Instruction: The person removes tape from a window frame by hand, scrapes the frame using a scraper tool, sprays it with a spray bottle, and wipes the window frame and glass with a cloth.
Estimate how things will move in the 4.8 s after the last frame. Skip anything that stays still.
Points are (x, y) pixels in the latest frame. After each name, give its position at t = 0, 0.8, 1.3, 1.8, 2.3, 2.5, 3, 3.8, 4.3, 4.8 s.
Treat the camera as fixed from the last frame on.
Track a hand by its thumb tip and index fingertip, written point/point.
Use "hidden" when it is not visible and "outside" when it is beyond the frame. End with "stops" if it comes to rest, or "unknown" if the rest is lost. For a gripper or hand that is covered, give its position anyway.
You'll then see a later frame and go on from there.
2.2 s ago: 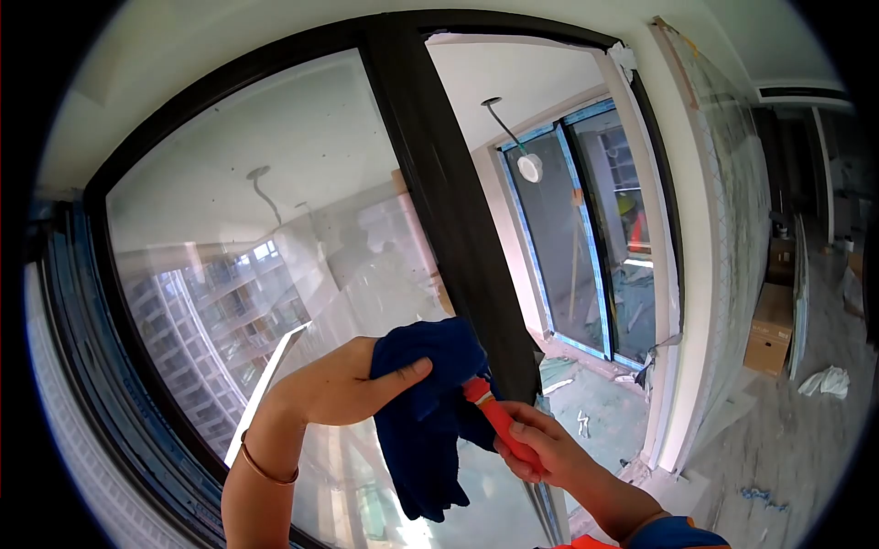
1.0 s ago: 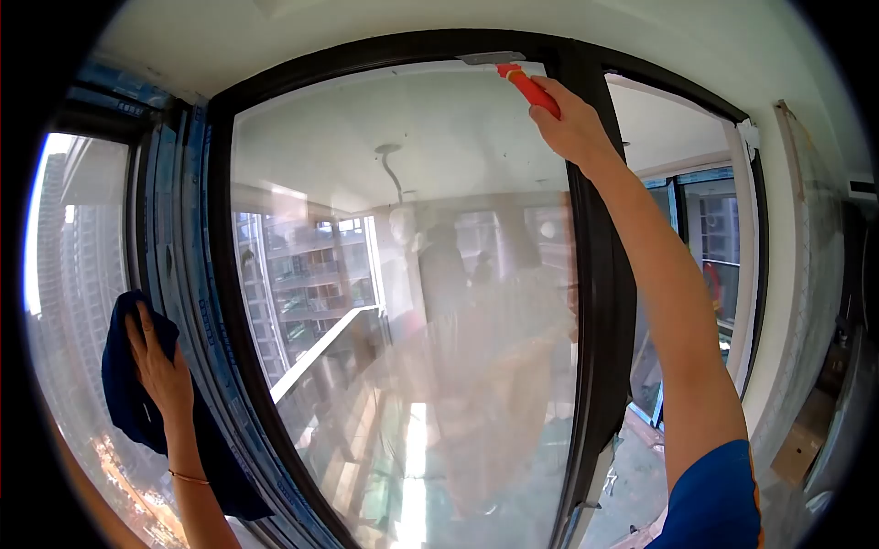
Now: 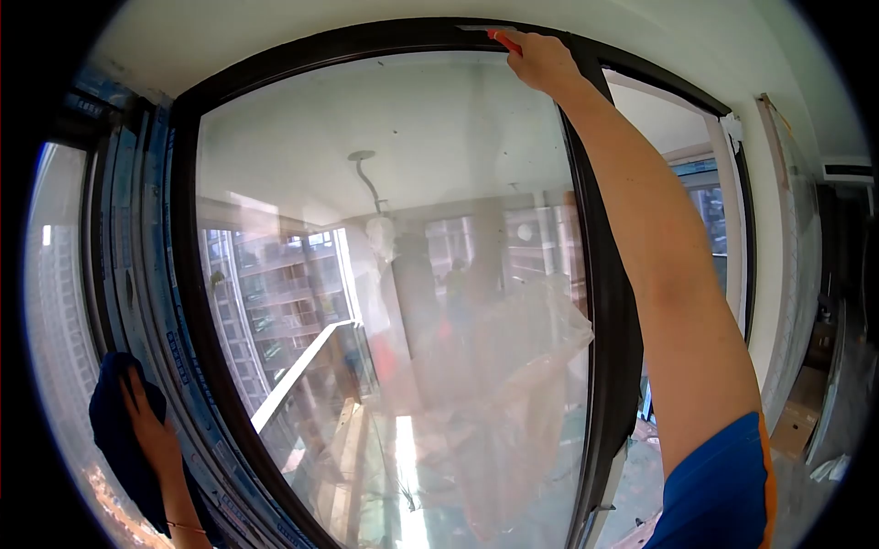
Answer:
red-handled scraper: (501, 38) (495, 40) (494, 43) (490, 43) (472, 38) (465, 38) (458, 39) (438, 39) (433, 40) (413, 39)
right hand: (517, 55)/(506, 33) (514, 57)/(504, 34) (508, 56)/(498, 32) (504, 58)/(492, 34) (492, 57)/(480, 33) (489, 57)/(476, 33) (477, 54)/(462, 32) (457, 54)/(445, 34) (454, 56)/(442, 35) (434, 56)/(423, 36)

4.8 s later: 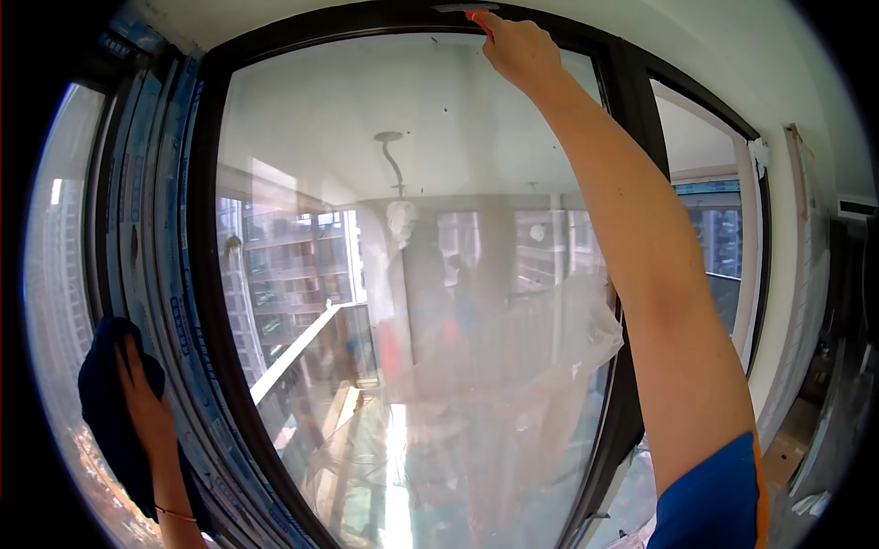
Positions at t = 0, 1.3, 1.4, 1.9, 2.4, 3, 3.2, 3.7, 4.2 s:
red-handled scraper: (477, 18) (447, 17) (445, 15) (417, 15) (406, 14) (370, 8) (367, 11) (344, 15) (386, 4)
right hand: (497, 39)/(487, 17) (467, 32)/(451, 15) (468, 31)/(453, 14) (442, 31)/(427, 14) (432, 32)/(417, 14) (381, 38)/(380, 31) (372, 40)/(371, 36) (345, 43)/(345, 40) (392, 36)/(390, 33)

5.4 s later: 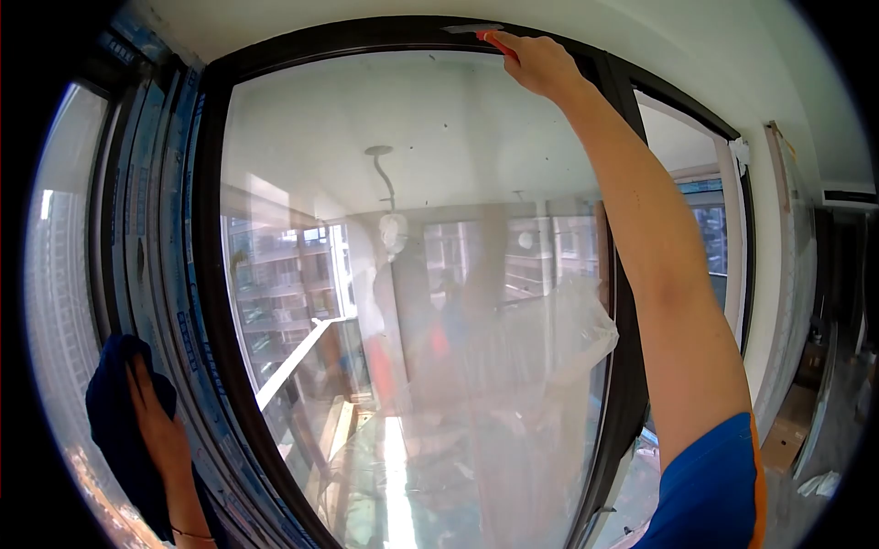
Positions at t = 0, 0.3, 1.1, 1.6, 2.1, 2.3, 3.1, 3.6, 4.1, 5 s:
dark blue cloth: (124, 419) (124, 424) outside outside outside outside outside outside (580, 279) (572, 98)
red-handled scraper: (490, 38) (450, 31) (441, 514) (423, 530) (429, 544) (436, 545) outside outside (659, 272) hidden
left hand: (153, 398)/(134, 354) (156, 397)/(134, 354) outside outside outside outside outside outside (211, 506)/(184, 471) (199, 461)/(162, 436)
right hand: (514, 56)/(498, 33) (473, 48)/(457, 29) outside/(441, 545) outside outside outside outside outside (651, 277)/(639, 255) (507, 60)/(509, 70)

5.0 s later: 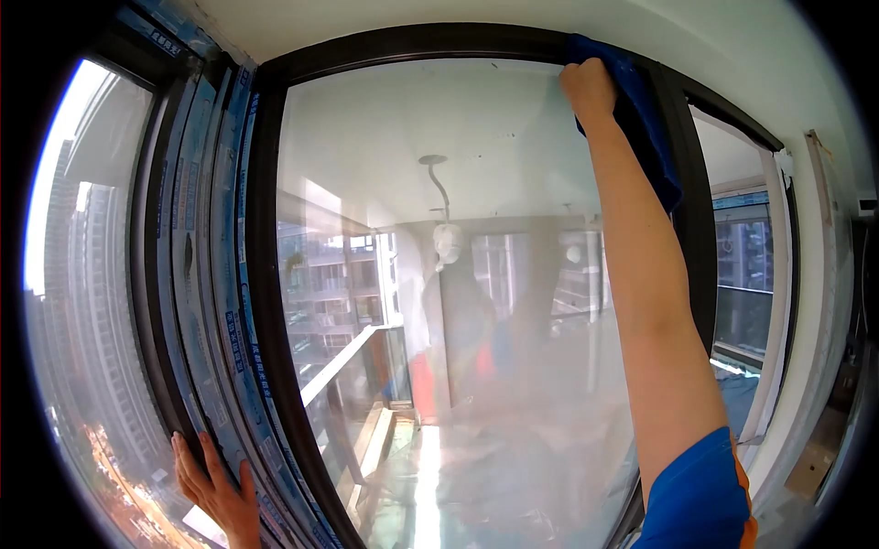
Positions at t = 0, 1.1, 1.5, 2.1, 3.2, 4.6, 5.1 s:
dark blue cloth: (635, 110) (280, 141) (426, 91) (295, 127) (316, 87) (335, 107) (340, 103)
right hand: (570, 70)/(572, 81) (259, 98)/(268, 91) (477, 58)/(487, 67) (296, 87)/(303, 81) (266, 97)/(276, 94) (288, 92)/(286, 73) (378, 81)/(368, 58)

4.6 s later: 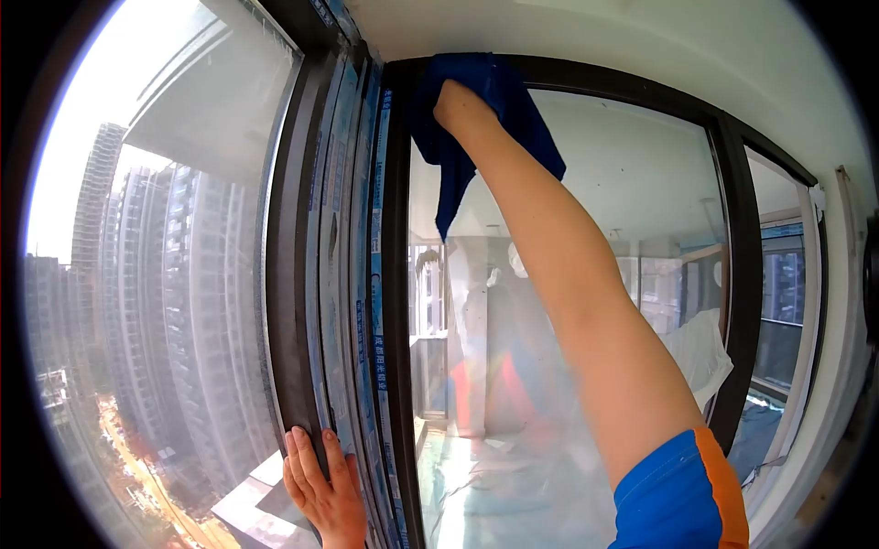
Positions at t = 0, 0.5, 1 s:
right hand: (438, 96)/(434, 78) (524, 106)/(514, 82) (494, 87)/(487, 74)

